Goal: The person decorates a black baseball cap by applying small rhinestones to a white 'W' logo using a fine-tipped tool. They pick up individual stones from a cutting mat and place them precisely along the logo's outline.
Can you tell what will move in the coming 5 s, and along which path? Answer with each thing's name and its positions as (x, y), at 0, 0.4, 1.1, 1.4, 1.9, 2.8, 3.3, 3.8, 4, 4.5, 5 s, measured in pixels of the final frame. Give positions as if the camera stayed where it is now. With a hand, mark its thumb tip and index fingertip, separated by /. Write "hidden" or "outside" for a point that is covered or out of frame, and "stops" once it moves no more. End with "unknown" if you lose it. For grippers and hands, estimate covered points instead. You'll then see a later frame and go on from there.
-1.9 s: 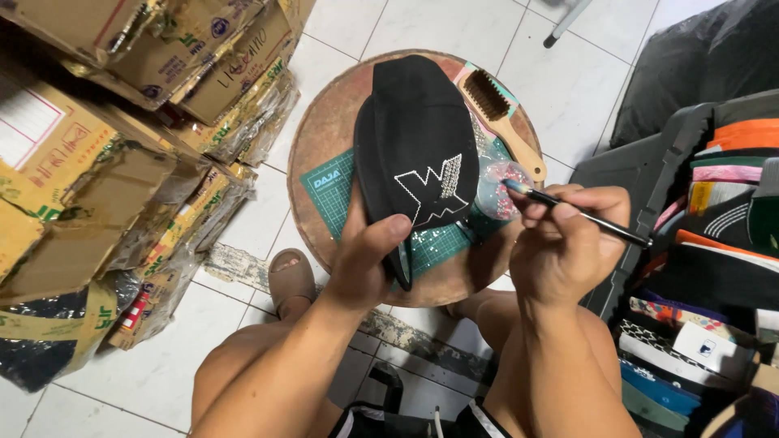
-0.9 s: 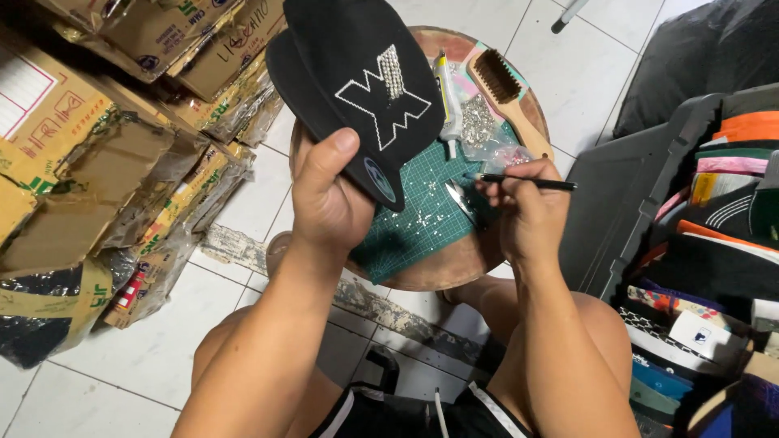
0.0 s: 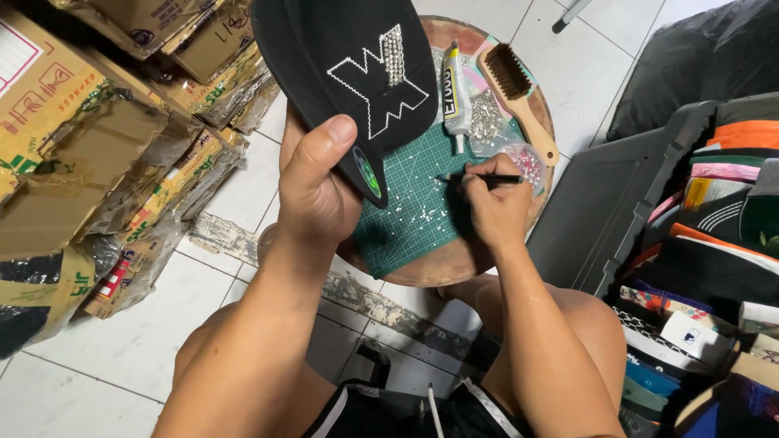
black baseball cap with rhinestone logo: (351, 71) (359, 77) (379, 98) (391, 124) (398, 139) (367, 127) (393, 141) (377, 130) (376, 125) (377, 121) (376, 117)
black rhinestone picker pen with blue tip: (482, 179) (478, 176) (478, 171) (476, 174) (470, 172) (515, 171) (539, 159) (521, 120) (536, 117) (519, 117) (503, 127)
left hand: (356, 131)/(337, 51) (363, 136)/(347, 57) (362, 153)/(377, 89) (360, 158)/(387, 117) (358, 163)/(391, 118) (339, 159)/(358, 115) (382, 162)/(369, 111) (374, 158)/(359, 101) (387, 168)/(360, 106) (403, 173)/(364, 102) (408, 178)/(366, 103)
right hand: (469, 178)/(468, 174) (467, 176)/(466, 172) (468, 173)/(465, 174) (467, 174)/(465, 176) (462, 171)/(461, 175) (515, 161)/(516, 168) (566, 150)/(547, 150) (556, 108)/(537, 108) (549, 108)/(533, 106) (513, 114)/(510, 108) (477, 127)/(482, 122)

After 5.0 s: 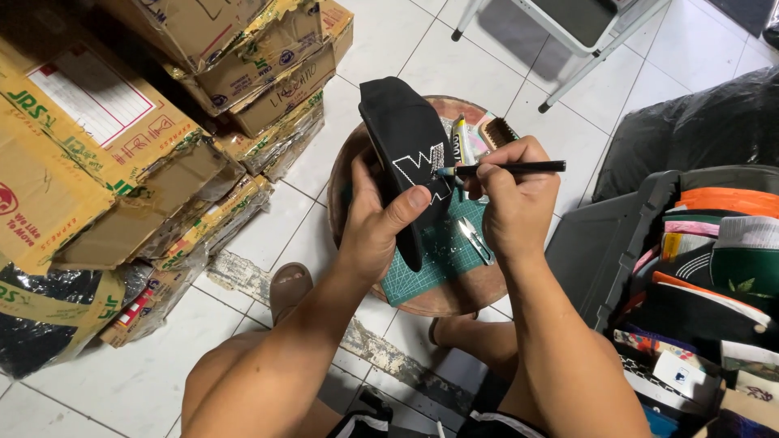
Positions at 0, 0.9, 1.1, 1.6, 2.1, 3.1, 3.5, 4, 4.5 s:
black baseball cap with rhinestone logo: (407, 153) (403, 152) (405, 149) (404, 145) (401, 145) (412, 133) (410, 132) (371, 140) (378, 138)
black rhinestone picker pen with blue tip: (502, 168) (492, 178) (511, 171) (496, 183) (494, 182) (520, 188) (518, 186) (499, 199) (483, 214)
left hand: (431, 198)/(396, 144) (431, 199)/(395, 142) (427, 203)/(393, 143) (426, 209)/(392, 138) (426, 208)/(391, 137) (429, 229)/(411, 137) (428, 226)/(406, 133) (374, 172)/(355, 130) (376, 168)/(362, 130)
right hand: (481, 167)/(485, 163) (470, 171)/(473, 170) (495, 165)/(496, 162) (473, 177)/(478, 174) (471, 175)/(476, 173) (499, 177)/(506, 178) (499, 181)/(506, 179) (489, 200)/(488, 195) (474, 216)/(471, 212)

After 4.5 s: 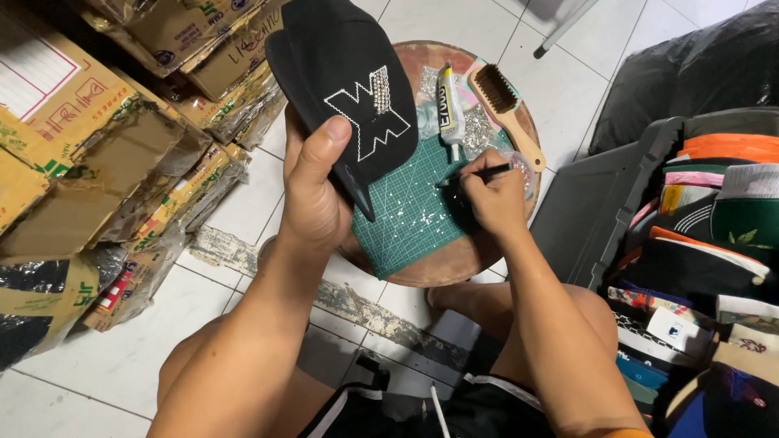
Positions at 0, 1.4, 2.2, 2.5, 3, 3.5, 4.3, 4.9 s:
black baseball cap with rhinestone logo: (346, 92) (364, 108) (389, 117) (386, 116) (386, 118) (384, 117) (386, 119) (375, 112)
black rhinestone picker pen with blue tip: (475, 175) (516, 157) (501, 126) (498, 130) (506, 130) (503, 132) (509, 139) (512, 152)
left hand: (344, 130)/(327, 82) (369, 131)/(348, 88) (390, 144)/(376, 100) (388, 140)/(372, 98) (390, 142)/(375, 101) (387, 141)/(373, 104) (390, 143)/(375, 105) (368, 136)/(355, 89)
right hand: (465, 178)/(462, 173) (523, 150)/(518, 154) (526, 115)/(507, 115) (520, 125)/(502, 124) (523, 128)/(506, 130) (526, 125)/(500, 131) (532, 128)/(506, 135) (530, 141)/(513, 147)

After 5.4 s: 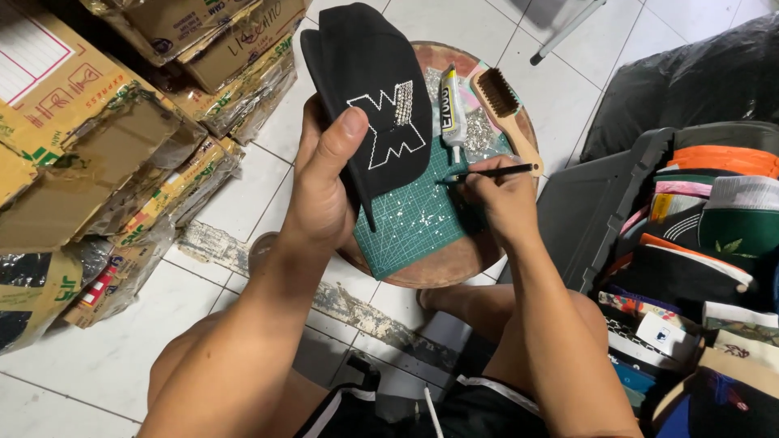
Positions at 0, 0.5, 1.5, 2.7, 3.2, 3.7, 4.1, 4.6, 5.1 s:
black baseball cap with rhinestone logo: (370, 103) (364, 105) (371, 109) (402, 121) (402, 122) (399, 121) (398, 119) (404, 117) (403, 114)
black rhinestone picker pen with blue tip: (489, 173) (469, 182) (504, 170) (522, 147) (510, 155) (501, 160) (496, 163) (511, 164) (501, 168)
left hand: (358, 117)/(353, 90) (358, 120)/(351, 92) (358, 128)/(366, 92) (422, 156)/(393, 106) (431, 161)/(398, 109) (437, 161)/(402, 108) (438, 165)/(401, 109) (435, 170)/(401, 109) (436, 175)/(400, 110)
right hand: (470, 179)/(473, 169) (455, 190)/(454, 182) (504, 166)/(503, 168) (521, 140)/(515, 139) (488, 151)/(493, 147) (475, 152)/(479, 151) (471, 155)/(474, 155) (487, 152)/(492, 152) (473, 157)/(479, 155)

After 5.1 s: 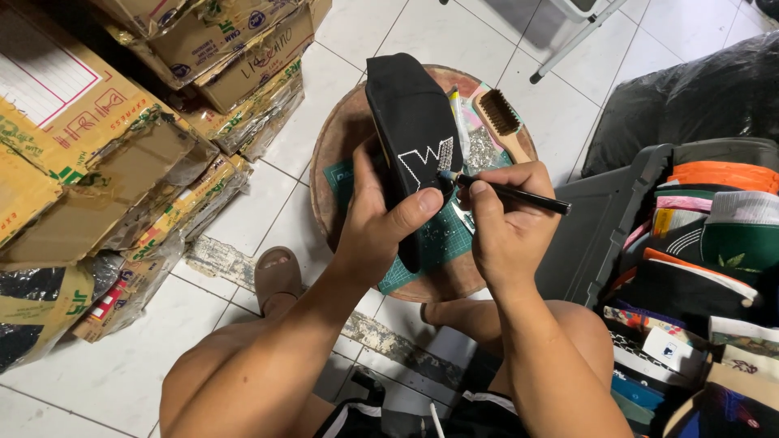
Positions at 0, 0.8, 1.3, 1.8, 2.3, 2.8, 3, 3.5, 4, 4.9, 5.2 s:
black baseball cap with rhinestone logo: (411, 141) (417, 133) (372, 127) (370, 129) (374, 132) (373, 133) (374, 133) (383, 139) (404, 146) stops
black rhinestone picker pen with blue tip: (505, 191) (520, 190) (521, 189) (478, 204) (471, 206) (469, 206) (473, 203) (508, 187) (510, 178) (505, 187) (503, 188)
left hand: (444, 200)/(408, 136) (433, 210)/(408, 133) (365, 152)/(358, 120) (358, 142)/(351, 124) (368, 143)/(361, 121) (371, 147)/(363, 121) (371, 147)/(363, 117) (388, 159)/(372, 122) (416, 169)/(394, 134) (440, 185)/(406, 137) (443, 188)/(408, 136)
right hand: (478, 180)/(484, 178) (494, 179)/(503, 178) (502, 184)/(500, 182) (464, 206)/(466, 201) (459, 209)/(459, 205) (459, 210)/(458, 206) (465, 206)/(463, 204) (526, 184)/(516, 186) (535, 172)/(523, 174) (486, 179)/(490, 179) (483, 179)/(487, 181)

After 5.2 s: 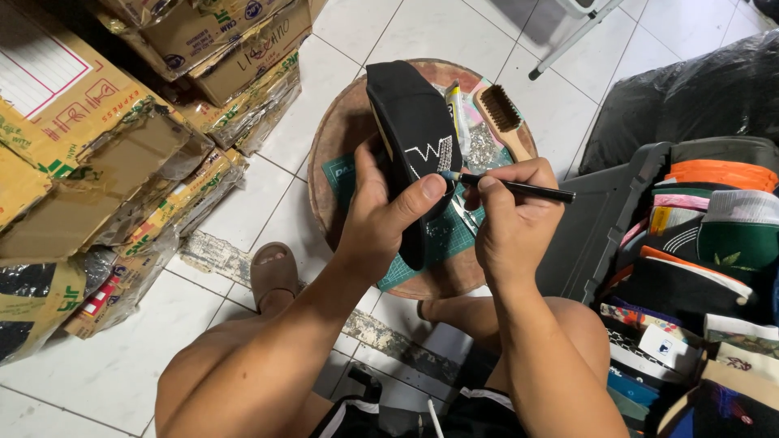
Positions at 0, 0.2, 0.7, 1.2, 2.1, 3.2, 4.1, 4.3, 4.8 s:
black baseball cap with rhinestone logo: (411, 145) (411, 145) (408, 146) (415, 137) (414, 135) (357, 104) (349, 106) (350, 105) (357, 111)
black rhinestone picker pen with blue tip: (506, 186) (504, 186) (501, 186) (516, 187) (531, 185) (477, 197) (468, 196) (455, 206) (447, 207)
left hand: (448, 185)/(412, 132) (448, 185)/(411, 133) (448, 187)/(411, 133) (440, 194)/(410, 133) (428, 198)/(403, 131) (352, 140)/(340, 100) (346, 137)/(332, 97) (347, 137)/(335, 98) (359, 139)/(344, 100)
right hand: (487, 176)/(491, 178) (484, 176)/(488, 179) (478, 175)/(482, 179) (497, 175)/(503, 178) (516, 177)/(520, 177) (465, 197)/(465, 192) (457, 197)/(459, 195) (441, 210)/(441, 204) (434, 213)/(434, 209)

